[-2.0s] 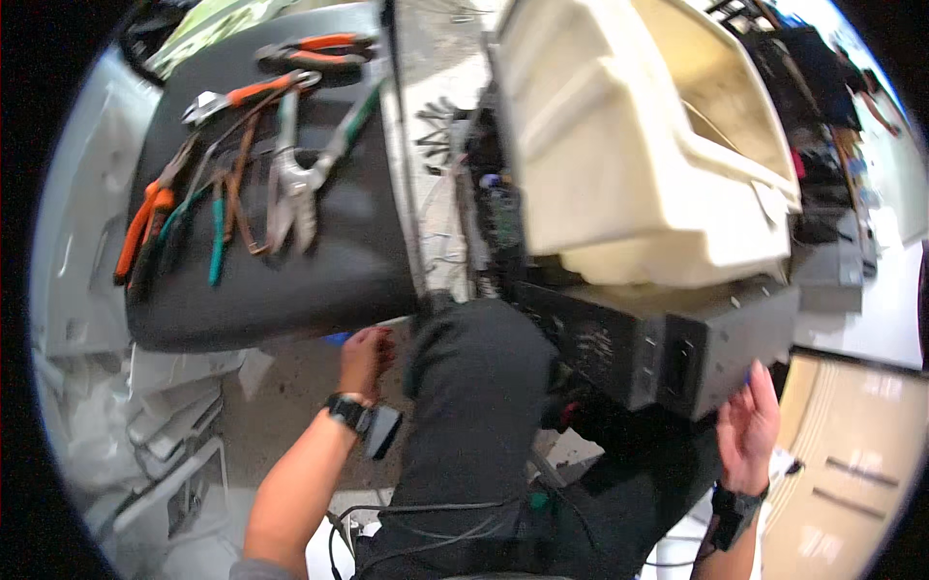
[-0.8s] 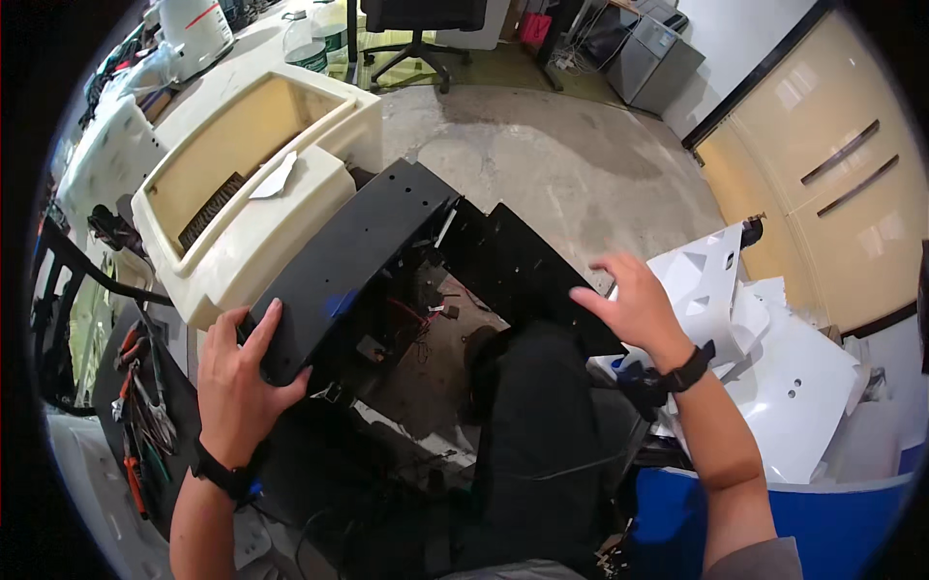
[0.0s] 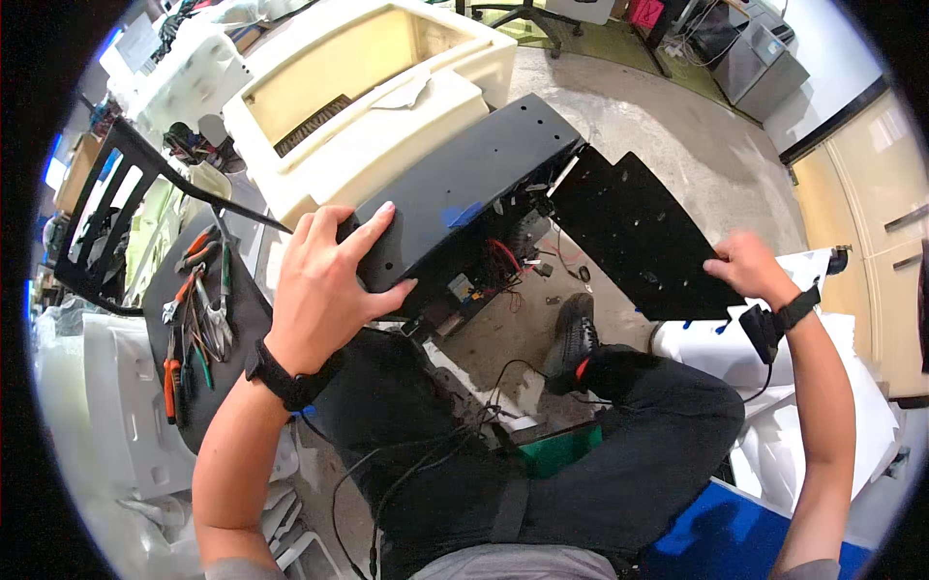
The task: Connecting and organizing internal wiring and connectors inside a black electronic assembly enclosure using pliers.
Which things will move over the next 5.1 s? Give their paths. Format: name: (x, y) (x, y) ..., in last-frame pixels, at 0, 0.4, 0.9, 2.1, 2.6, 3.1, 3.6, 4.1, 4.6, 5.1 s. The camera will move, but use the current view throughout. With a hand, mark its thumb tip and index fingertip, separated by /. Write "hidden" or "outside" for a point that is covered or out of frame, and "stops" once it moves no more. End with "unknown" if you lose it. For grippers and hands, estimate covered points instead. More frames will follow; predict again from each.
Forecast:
black metal enclosure: (457, 210) (463, 207) (503, 187) (596, 203) (586, 196) (536, 176) (513, 184) (499, 181) (496, 180) (494, 188)
flat black metal panel: (639, 239) (577, 293) (609, 292) (623, 314) (622, 310) (631, 293) (640, 287) (633, 274) (634, 270) (636, 277)
left hand: (391, 287)/(382, 212) (392, 290)/(388, 212) (437, 260)/(444, 189) (536, 274)/(519, 176) (516, 264)/(501, 173) (443, 260)/(412, 178) (472, 324)/(458, 317) (550, 263)/(553, 255) (547, 266)/(549, 266) (550, 235)/(558, 240)
right hand: (709, 268)/(722, 265) (596, 333)/(607, 334) (650, 314)/(649, 308) (676, 322)/(668, 316) (676, 307)/(667, 302) (672, 304)/(665, 301) (671, 294)/(669, 297) (660, 310)/(668, 310) (663, 317)/(673, 313) (667, 320)/(673, 316)

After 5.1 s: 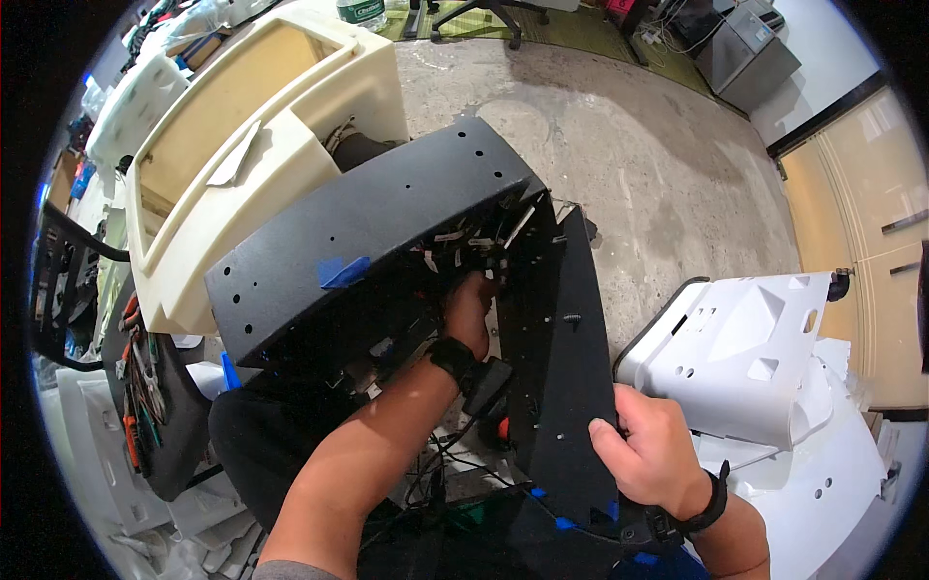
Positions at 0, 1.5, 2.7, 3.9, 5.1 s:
black metal enclosure: (363, 254) (387, 253) (515, 326) (539, 336) (551, 344)
flat black metal panel: (559, 362) (537, 365) hidden hidden hidden
left hand: (481, 273)/(492, 276) (398, 431)/(420, 416) (532, 454)/(530, 376) (604, 403)/(614, 376) outside
right hand: (595, 425)/(606, 416) (576, 395)/(599, 399) (672, 353)/(648, 349) (673, 367)/(629, 374) (667, 363)/(631, 366)

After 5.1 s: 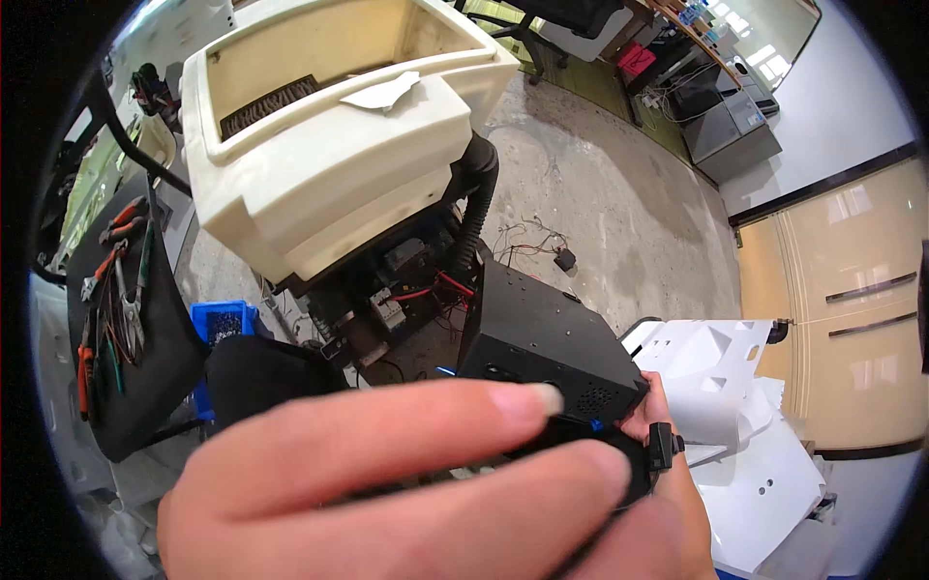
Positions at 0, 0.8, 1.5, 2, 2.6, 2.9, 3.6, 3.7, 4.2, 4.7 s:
black metal enclosure: (544, 345) (565, 349) (544, 343) (536, 349) (568, 329) (582, 318) (549, 300) (544, 297) (533, 311) (532, 309)
left hand: (642, 548)/(631, 527) (460, 415)/(483, 414) (486, 319)/(470, 308) (487, 332)/(479, 301) (524, 344)/(506, 314) (551, 365)/(540, 318) (541, 367)/(539, 321) (538, 364)/(533, 320) (498, 357)/(490, 330) (526, 347)/(494, 332)
right hand: (642, 370)/(609, 371) (648, 370)/(611, 370) (639, 379)/(605, 376) (618, 418)/(589, 405) (666, 351)/(639, 355) (666, 325)/(650, 331) (624, 318)/(608, 325) (617, 315)/(602, 323) (609, 323)/(594, 331) (594, 342)/(578, 349)

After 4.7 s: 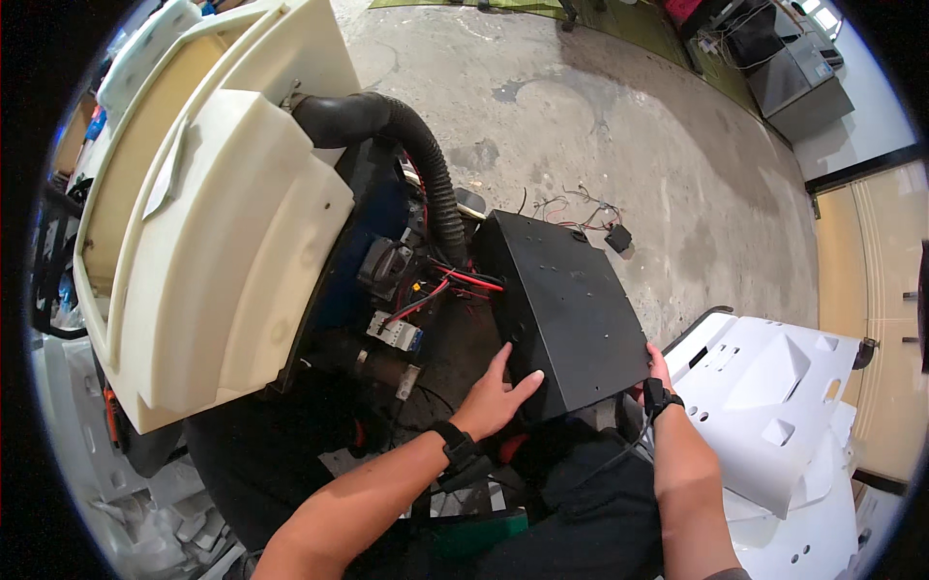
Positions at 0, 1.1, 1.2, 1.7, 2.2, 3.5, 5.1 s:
black metal enclosure: (563, 312) (571, 311) (521, 314) (545, 313) stops
left hand: (540, 377)/(509, 348) (565, 394)/(515, 339) (542, 393)/(491, 342) (523, 372)/(501, 345) (241, 552)/(226, 534) unknown
right hand: (646, 343)/(628, 349) (635, 369)/(634, 365) (612, 367)/(614, 363) (648, 333)/(647, 341) (513, 385)/(509, 375) (351, 547)/(328, 519) outside/(297, 560)

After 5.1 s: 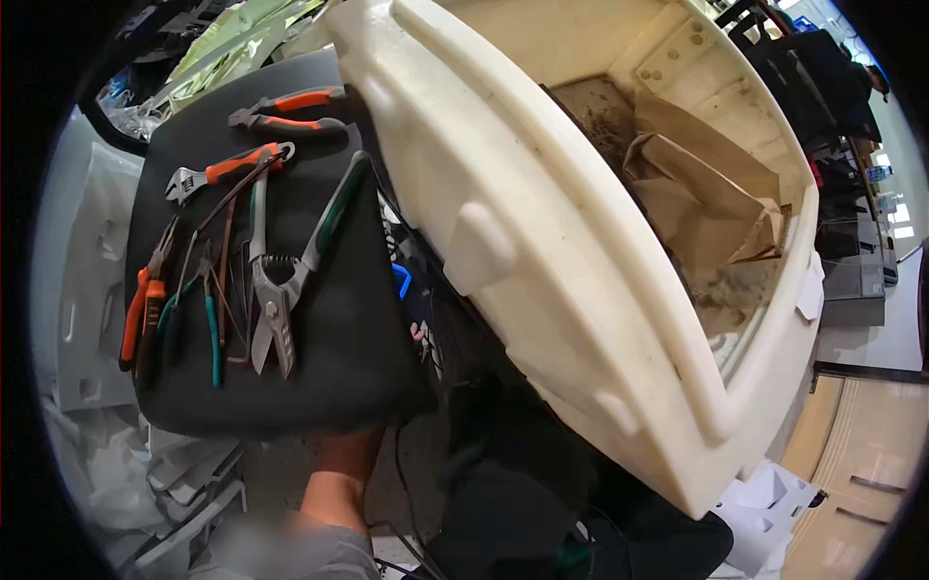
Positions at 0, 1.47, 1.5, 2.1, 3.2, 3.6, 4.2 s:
left hand: (464, 377)/(464, 367) (457, 401)/(456, 392) (444, 401)/(443, 392) (321, 460)/(310, 455) (600, 568)/(614, 563) (642, 486)/(648, 476) (631, 497)/(630, 489)
right hand: outside outside outside outside outside/(542, 577) (652, 480)/(646, 469) (629, 383)/(626, 378)

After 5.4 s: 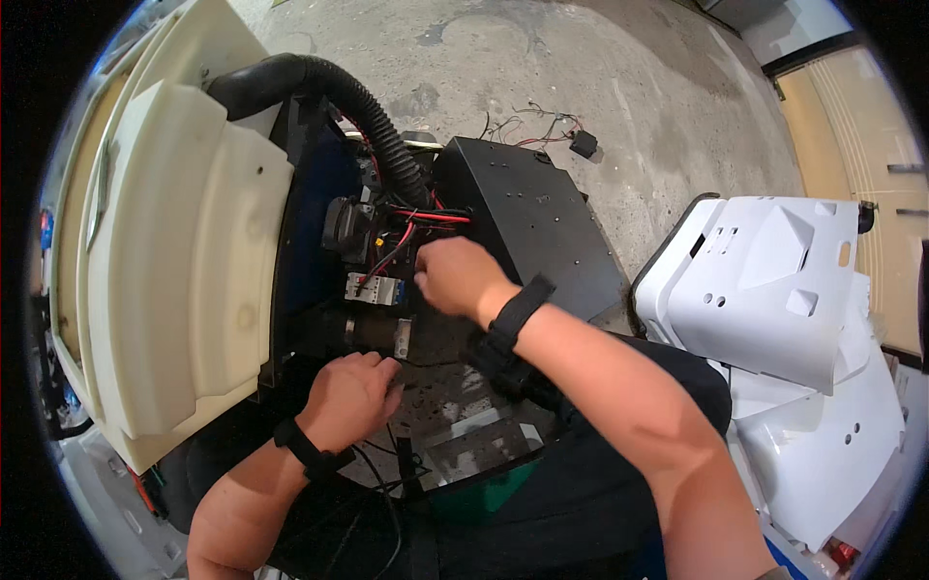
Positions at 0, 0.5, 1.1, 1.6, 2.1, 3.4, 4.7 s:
red and black wire bundle: (417, 223) (417, 223) (409, 226) (419, 224) (412, 230) (404, 249) (429, 229)
left hand: (397, 393)/(393, 374) (426, 401)/(417, 382) (391, 311)/(357, 281) (402, 308)/(367, 275) (398, 308)/(371, 282) (405, 291)/(390, 246) (402, 326)/(381, 278)
right hand: (424, 275)/(430, 271) (388, 281)/(387, 261) (399, 288)/(397, 280) (378, 293)/(397, 285) (398, 293)/(391, 286) (382, 197)/(388, 200) (475, 227)/(478, 223)

